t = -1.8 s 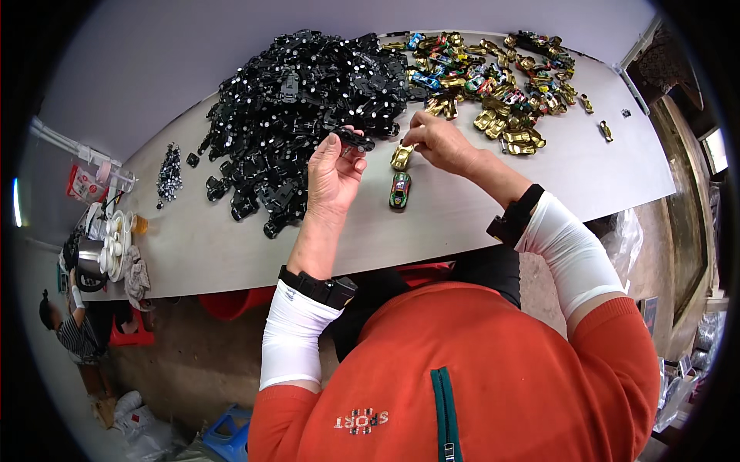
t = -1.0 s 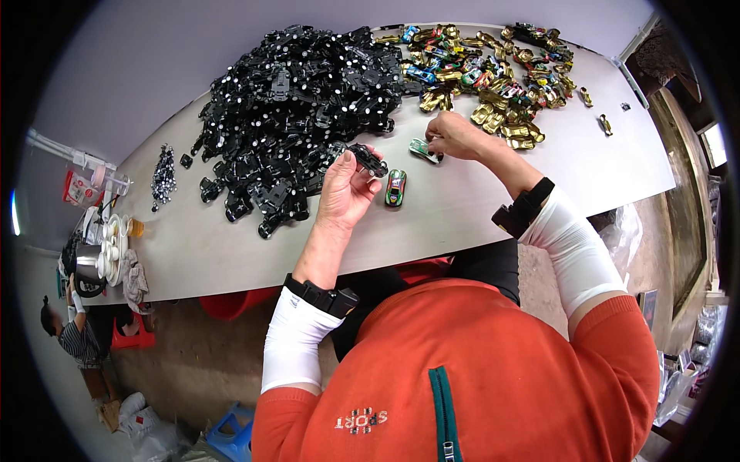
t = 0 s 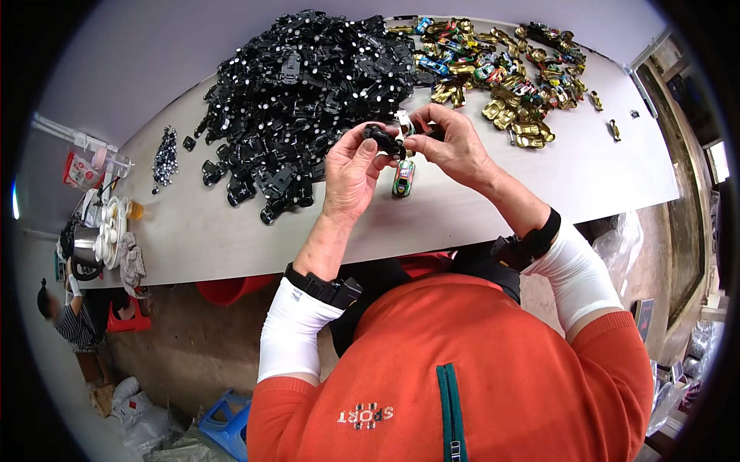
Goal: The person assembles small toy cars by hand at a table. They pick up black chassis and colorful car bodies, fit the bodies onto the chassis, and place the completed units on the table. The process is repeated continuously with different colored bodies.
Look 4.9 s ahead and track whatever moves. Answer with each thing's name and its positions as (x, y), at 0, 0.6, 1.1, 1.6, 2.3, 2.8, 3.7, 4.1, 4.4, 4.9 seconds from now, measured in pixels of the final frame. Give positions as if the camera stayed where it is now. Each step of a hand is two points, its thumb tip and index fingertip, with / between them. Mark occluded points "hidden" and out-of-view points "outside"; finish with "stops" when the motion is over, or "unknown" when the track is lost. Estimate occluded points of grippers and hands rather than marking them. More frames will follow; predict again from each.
white and green car body with gold inside: (406, 129) (392, 139) (389, 149) (387, 148) (390, 143) (396, 138) (408, 160) (406, 157) (406, 157) (390, 151)
black toy car chassis: (384, 142) (389, 143) (391, 155) (387, 152) (388, 146) (393, 140) (406, 164) (403, 160) (403, 161) (387, 154)
small black-handled screwdriver: (432, 132) (422, 144) (421, 155) (419, 165) (417, 159) hidden hidden hidden hidden (479, 129)
left hand: (371, 137)/(382, 124) (391, 151)/(388, 129) (377, 141)/(378, 137) (374, 141)/(370, 141) (377, 133)/(368, 141) (389, 134)/(379, 135) (404, 164)/(413, 159) (404, 159)/(411, 158) (406, 159)/(412, 158) (399, 158)/(382, 150)
right hand: (406, 144)/(419, 133) (402, 157)/(389, 127) (407, 145)/(405, 140) (414, 162)/(404, 154) (414, 161)/(409, 153) (413, 149)/(412, 148) (425, 164)/(421, 164) (421, 159)/(417, 162) (419, 158)/(415, 163) (472, 109)/(464, 114)

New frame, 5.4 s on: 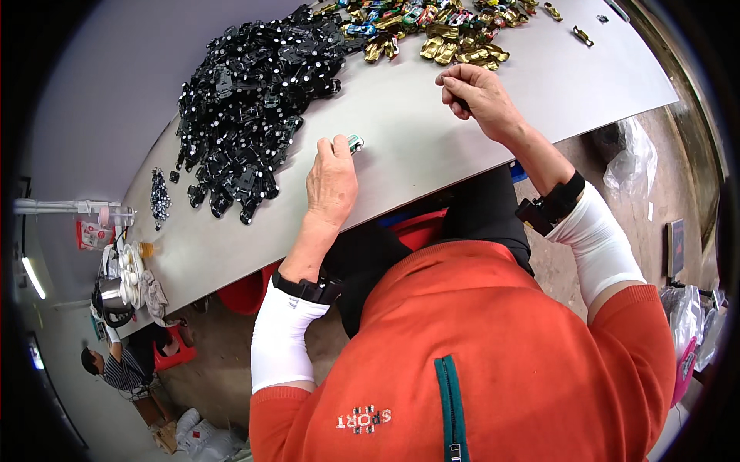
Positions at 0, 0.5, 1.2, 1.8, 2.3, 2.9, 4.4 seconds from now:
yellow car body with gold inside: hidden hidden (477, 66) (453, 75) (448, 112) (443, 111) (447, 104)
small black-handled screwdriver: (459, 100) (518, 105) hidden hidden hidden hidden hidden
left hand: (346, 160)/(344, 147) (396, 200)/(402, 207) (402, 250)/(412, 231) (375, 201)/(379, 189) (370, 192)/(372, 180) (362, 193)/(364, 182) (323, 111)/(318, 102)
right hand: (447, 77)/(439, 84) (512, 79)/(505, 82) (493, 67)/(488, 65) (462, 73)/(462, 76) (448, 92)/(447, 88) (454, 113)/(437, 99) (453, 110)/(455, 100)

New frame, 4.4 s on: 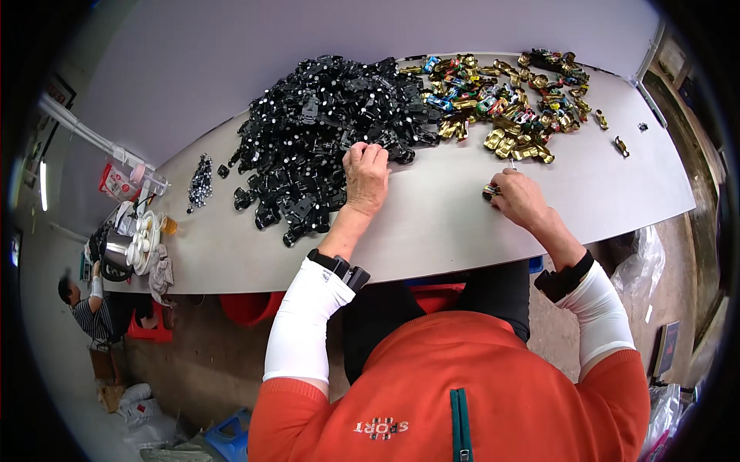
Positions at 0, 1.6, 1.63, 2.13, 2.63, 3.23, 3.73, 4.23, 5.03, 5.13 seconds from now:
yellow car body with gold inside: (493, 193) (440, 218) (435, 219) (428, 210) (429, 211) (419, 213) (416, 221) (424, 237) (416, 219) (417, 220)
black toy car chassis: hidden (413, 216) (409, 217) (396, 219) (400, 220) (408, 220) (414, 225) (419, 237) (411, 222) (411, 222)
small black-handled screwdriver: hidden (463, 228) (460, 228) (459, 220) (457, 211) (446, 220) hidden hidden (443, 224) (442, 228)
left hand: (386, 168)/(386, 159) (404, 224)/(408, 207) (404, 225)/(407, 207) (385, 223)/(392, 200) (393, 223)/(396, 203) (407, 229)/(405, 205) (418, 233)/(416, 208) (417, 226)/(416, 212) (407, 218)/(407, 211) (409, 220)/(408, 212)
right hand: (496, 200)/(501, 191) (442, 215)/(431, 211) (440, 216)/(429, 212) (426, 222)/(427, 203) (430, 216)/(430, 200) (423, 227)/(423, 205) (425, 234)/(415, 212) (426, 230)/(429, 215) (441, 226)/(432, 222) (440, 230)/(431, 227)

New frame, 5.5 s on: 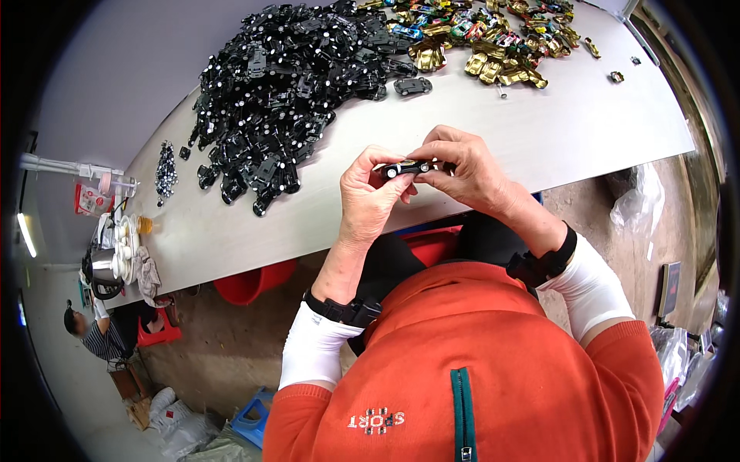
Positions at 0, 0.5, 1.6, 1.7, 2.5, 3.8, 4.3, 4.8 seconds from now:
yellow car body with gold inside: (410, 165) (396, 166) (405, 165) (406, 164) (409, 186) (385, 150) (391, 154) (391, 154)
black toy car chassis: (409, 170) (390, 171) (399, 169) (399, 167) (405, 190) hidden hidden hidden
black toy car chassis: (413, 87) (413, 87) (413, 87) (413, 87) (413, 87) (410, 86) (400, 107) (375, 125)
small black-handled screwdriver: (445, 166) (426, 168) hidden hidden hidden hidden hidden hidden
left hand: (409, 176)/(402, 158) (385, 166)/(391, 161) (401, 164)/(404, 162) (401, 162)/(403, 161) (416, 195)/(421, 192) (389, 165)/(380, 140) (382, 121)/(380, 105) (367, 120)/(377, 118)
right hand: (422, 175)/(413, 157) (428, 171)/(420, 169) (428, 170)/(432, 171) (428, 170)/(431, 172) (431, 192)/(422, 189) (424, 98)/(422, 86) (410, 106)/(412, 117) (503, 81)/(498, 82)

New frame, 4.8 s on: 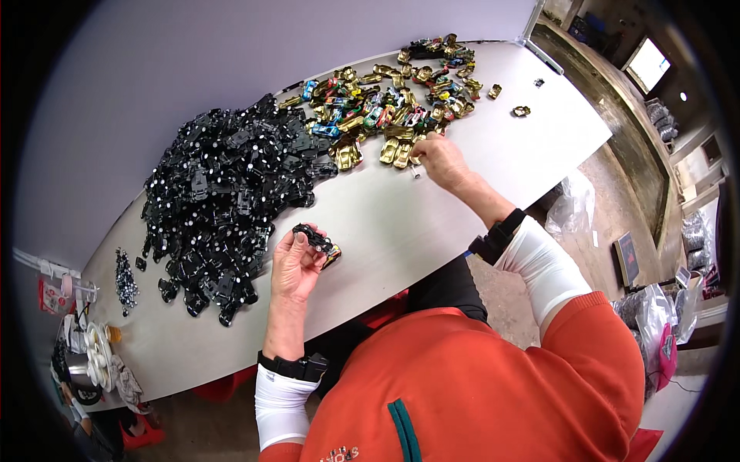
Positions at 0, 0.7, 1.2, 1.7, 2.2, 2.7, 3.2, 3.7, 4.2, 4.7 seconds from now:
black toy car chassis: (312, 238) (303, 249) (278, 263) (273, 269) (297, 257) (309, 247) (304, 249) (312, 246) (312, 248) (307, 262)
red and blue car body: hidden (374, 204) (372, 209) (367, 212) (366, 210) (346, 224) (335, 230) (337, 224) (322, 239) (318, 251)
left hand: (304, 232)/(312, 226) (297, 240)/(305, 234) (260, 255)/(294, 239) (254, 261)/(283, 243) (284, 259)/(294, 236) (298, 246)/(305, 227) (298, 251)/(301, 231) (306, 246)/(308, 228) (320, 251)/(316, 230) (322, 259)/(314, 237)
right hand: (416, 159)/(411, 160) (374, 197)/(374, 195) (388, 189)/(371, 198) (389, 202)/(373, 192) (375, 208)/(372, 202) (352, 233)/(351, 218) (341, 241)/(339, 226) (339, 235)/(339, 226) (334, 252)/(329, 233) (332, 262)/(314, 246)

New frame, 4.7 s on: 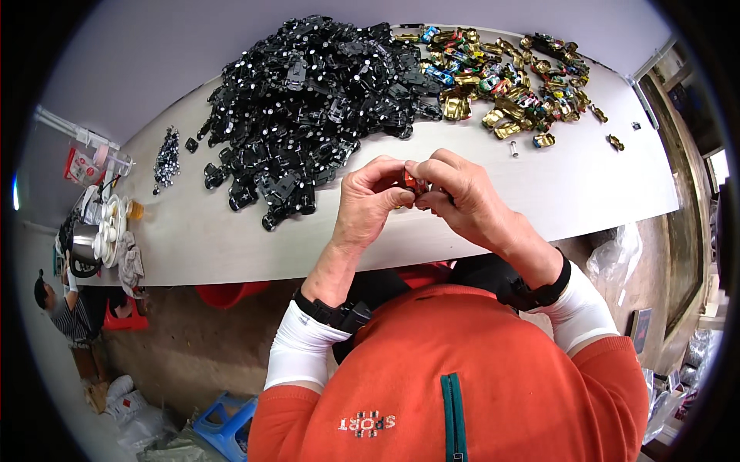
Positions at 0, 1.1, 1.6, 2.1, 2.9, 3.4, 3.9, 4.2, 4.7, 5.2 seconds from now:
yellow car body with gold inside: (410, 195) (410, 195) (410, 195) hidden hidden (418, 190) (432, 222) (441, 243) hidden hidden
black toy car chassis: (409, 185) (397, 181) (405, 169) (405, 194) (406, 188) (402, 185) (406, 222) (408, 241) (411, 269) hidden
red and blue car body: (413, 181) (404, 178) (408, 165) (410, 188) (410, 184) (416, 194) (421, 202) (426, 256) hidden hidden
small black-handled screwdriver: hidden (425, 195) (429, 193) (433, 192) (467, 173) (485, 162) (480, 200) (486, 198) stops
left hand: (414, 191)/(412, 166) (390, 174)/(394, 170) (407, 166)/(403, 162) (409, 195)/(418, 185) (407, 189)/(412, 187) (409, 197)/(397, 176) (407, 210)/(415, 192) (413, 255)/(431, 236) (410, 259)/(413, 260) (390, 282)/(390, 273)
right hand: (423, 198)/(414, 174) (427, 197)/(425, 197) (423, 187)/(419, 187) (435, 191)/(427, 193) (426, 185)/(424, 193) (480, 142)/(470, 149) (479, 180)/(470, 185) (489, 180)/(478, 184) stops

